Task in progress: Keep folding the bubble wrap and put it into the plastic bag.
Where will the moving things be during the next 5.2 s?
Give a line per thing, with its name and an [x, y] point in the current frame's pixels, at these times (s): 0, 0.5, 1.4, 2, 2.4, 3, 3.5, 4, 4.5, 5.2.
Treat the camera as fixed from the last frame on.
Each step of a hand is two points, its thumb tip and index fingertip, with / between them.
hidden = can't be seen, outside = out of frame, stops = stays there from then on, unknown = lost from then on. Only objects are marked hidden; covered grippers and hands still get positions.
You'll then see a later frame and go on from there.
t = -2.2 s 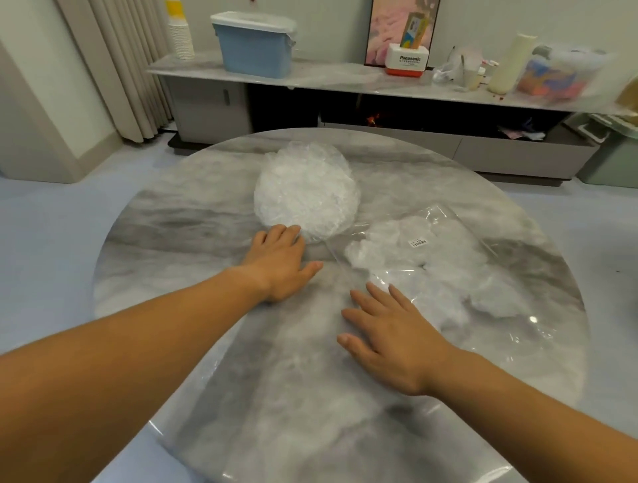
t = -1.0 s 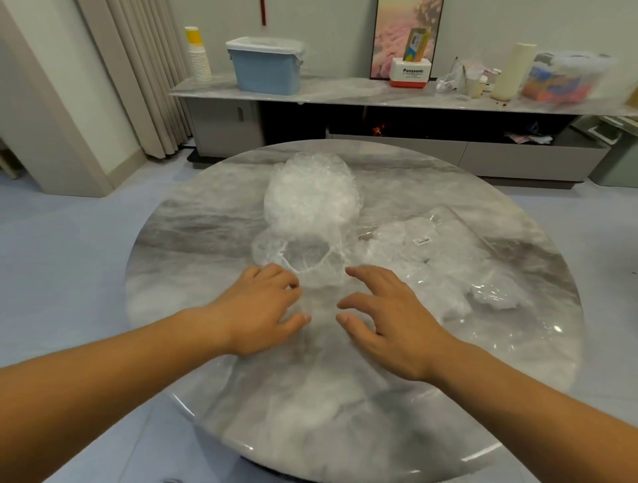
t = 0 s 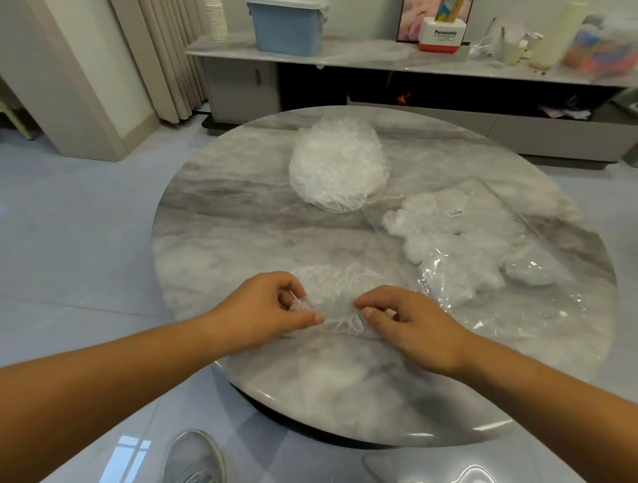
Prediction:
clear crinkled bubble wrap piece: [334, 297] [324, 300] [320, 323] [302, 359] [304, 357] [302, 321] [314, 317] [333, 327] [341, 335] [346, 303]
left hand: [324, 317]/[305, 302] [312, 302]/[301, 252] [319, 322]/[318, 282] [328, 331]/[289, 311] [308, 336]/[272, 331] [311, 303]/[281, 300] [321, 305]/[306, 295] [321, 316]/[345, 305] [355, 316]/[344, 295] [348, 298]/[352, 293]
right hand: [364, 309]/[349, 303] [348, 310]/[341, 302] [339, 308]/[337, 303] [332, 394]/[335, 386] [337, 385]/[330, 349] [337, 359]/[340, 334] [328, 378]/[322, 347] [350, 375]/[333, 331] [365, 386]/[352, 359] [394, 276]/[364, 280]

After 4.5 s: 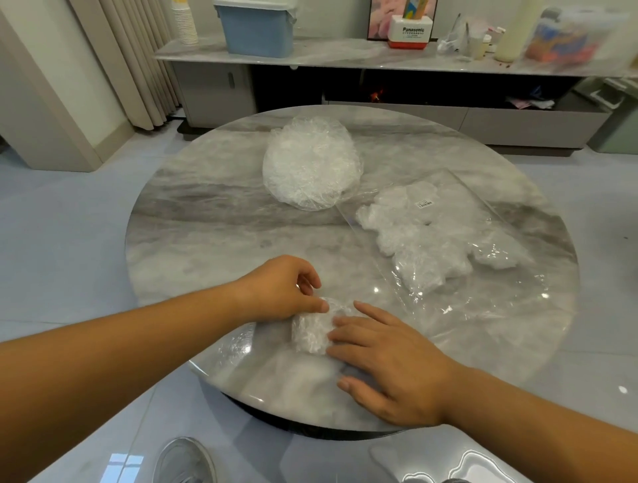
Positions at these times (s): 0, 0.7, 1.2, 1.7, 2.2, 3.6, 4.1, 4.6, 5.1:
clear crinkled bubble wrap piece: [317, 329] [320, 298] [314, 317] [314, 310] [362, 293] [513, 259] [498, 238] [484, 231] [490, 240]
clear plastic bag of folded wrap: [439, 237] [439, 237] [439, 237] [439, 237] [439, 237] [439, 237] [429, 239] [417, 236] [456, 221]
left hand: [330, 309]/[320, 290] [321, 293]/[326, 288] [316, 310]/[331, 319] [322, 308]/[332, 306] [372, 301]/[369, 255] [497, 350]/[489, 283] [483, 351]/[474, 293] [470, 345]/[464, 293] [450, 313]/[452, 268]
right hand: [340, 376]/[329, 352] [361, 267]/[334, 274] [337, 329]/[321, 300] [339, 350]/[326, 290] [399, 268]/[368, 288] [604, 232]/[519, 262] [575, 226]/[508, 245] [573, 220]/[498, 237] [549, 240]/[538, 262]

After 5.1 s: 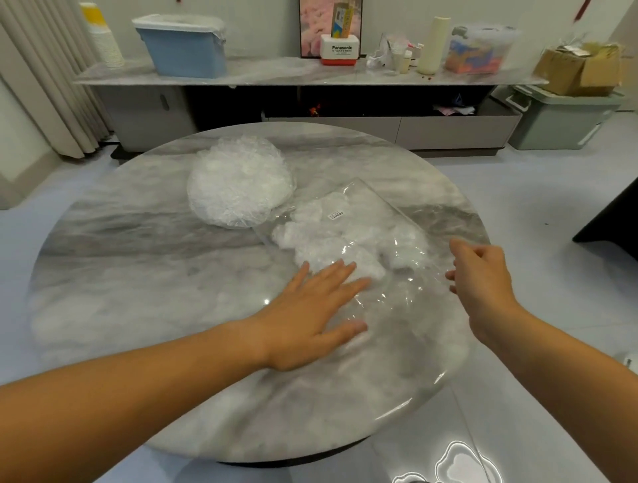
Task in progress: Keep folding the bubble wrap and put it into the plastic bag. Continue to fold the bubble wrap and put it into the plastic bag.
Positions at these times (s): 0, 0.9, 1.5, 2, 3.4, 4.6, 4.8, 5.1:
clear crinkled bubble wrap piece: hidden hidden hidden hidden [247, 347] [245, 329] [246, 328] [265, 343]
round stack of bubble wrap pieces: [240, 181] [243, 179] [222, 199] [199, 244] stops
left hand: [363, 324]/[369, 277] [215, 177]/[195, 159] [203, 196]/[187, 181] [166, 258]/[114, 227] [231, 407]/[225, 402] [250, 354]/[216, 302] [243, 352]/[207, 294] [250, 365]/[220, 289]
right hand: [453, 241]/[448, 262] [238, 253]/[251, 250] [219, 186]/[226, 210] [229, 255]/[230, 241] [280, 431]/[283, 434] [249, 379]/[268, 382] [254, 365]/[256, 344] [270, 280]/[263, 300]

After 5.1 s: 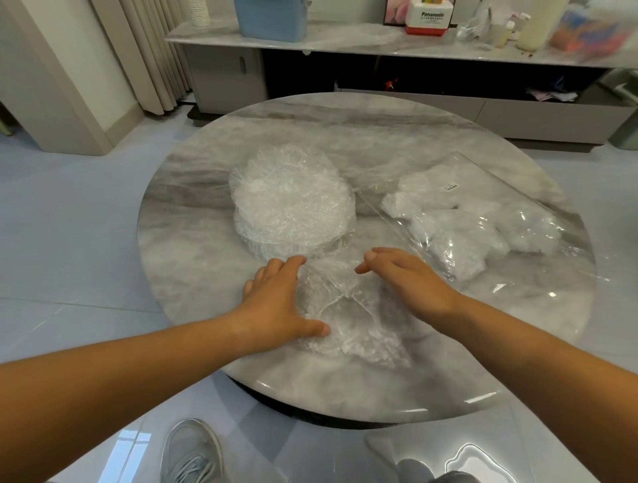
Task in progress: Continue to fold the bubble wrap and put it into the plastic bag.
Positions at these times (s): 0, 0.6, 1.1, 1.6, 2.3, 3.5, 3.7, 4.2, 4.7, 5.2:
clear crinkled bubble wrap piece: [349, 311] [339, 322] [330, 333] [322, 330] [358, 333] [365, 325] [371, 324] [375, 322] [363, 329] [361, 316]
left hand: [333, 329]/[306, 253] [331, 341]/[309, 262] [316, 318]/[293, 309] [333, 311]/[314, 310] [331, 324]/[356, 308] [366, 315]/[372, 301] [370, 319]/[379, 302] [372, 327]/[380, 302] [354, 284]/[370, 321] [358, 309]/[360, 301]
right hand: [364, 251]/[350, 270] [356, 345]/[341, 347] [341, 385]/[331, 361] [332, 382]/[323, 353] [362, 393]/[359, 370] [417, 281]/[381, 301] [419, 278]/[380, 298] [420, 276]/[385, 297] [383, 359]/[363, 322] [389, 351]/[381, 295]

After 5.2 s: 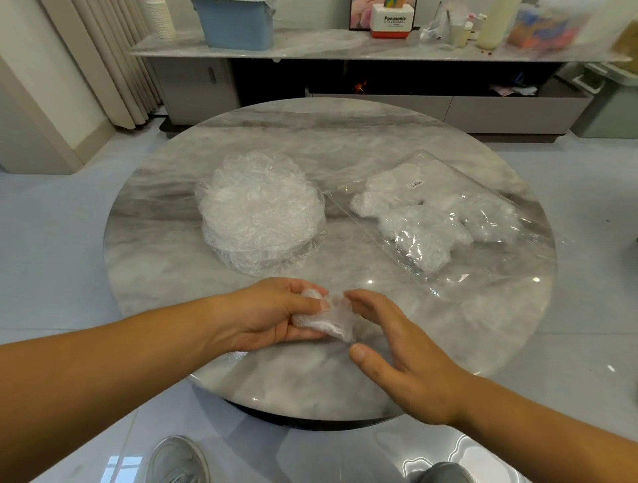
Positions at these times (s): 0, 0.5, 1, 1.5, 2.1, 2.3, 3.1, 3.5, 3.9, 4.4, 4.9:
clear crinkled bubble wrap piece: [328, 316] [350, 290] [447, 257] [559, 252] [537, 234] [531, 231] [496, 236] [471, 213] hidden hidden hidden
clear plastic bag of folded wrap: [434, 216] [434, 216] [434, 216] [434, 216] [441, 216] [443, 215] [435, 212] [434, 213] [421, 212] stops
left hand: [326, 309]/[330, 302] [346, 292]/[346, 271] [459, 256]/[438, 235] [523, 284]/[508, 268] [523, 271]/[490, 267] [540, 291]/[498, 257] [505, 271]/[473, 229] [508, 292]/[482, 236] [486, 291]/[471, 239] [474, 300]/[463, 246] [460, 310]/[464, 262]
right hand: [351, 348]/[344, 294] [391, 276]/[358, 302] [501, 234]/[461, 264] outside/[570, 265] [602, 219]/[545, 240] [593, 218]/[539, 236] [546, 206]/[495, 246] [566, 186]/[477, 208] [526, 179]/[458, 201] [527, 186]/[457, 206] [532, 214]/[496, 234]

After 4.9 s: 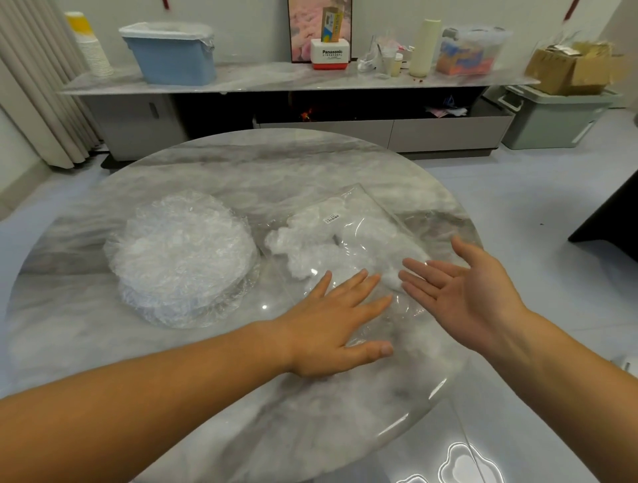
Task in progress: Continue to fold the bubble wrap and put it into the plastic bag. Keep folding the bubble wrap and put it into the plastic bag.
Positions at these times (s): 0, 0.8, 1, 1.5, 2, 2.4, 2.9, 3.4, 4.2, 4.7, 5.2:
clear crinkled bubble wrap piece: hidden hidden hidden [169, 277] [215, 363] [223, 358] [227, 340] [236, 343] [215, 390] [216, 378] [213, 379]
left hand: [388, 346]/[393, 293] [187, 296]/[185, 268] [178, 296]/[183, 266] [188, 325]/[196, 298] [207, 455]/[237, 392] [216, 417]/[224, 355] [209, 352]/[190, 336] [226, 362]/[195, 317] [206, 395]/[209, 342] [206, 366]/[169, 371] [223, 355]/[202, 356]
right hand: [448, 240]/[424, 259] [244, 327]/[260, 326] [252, 317]/[263, 306] [224, 325]/[227, 320] [255, 452]/[269, 455] [247, 401]/[260, 404] [250, 355]/[254, 372] [244, 297]/[249, 325] [232, 445]/[232, 421] [236, 440]/[240, 423] [222, 434]/[221, 395]

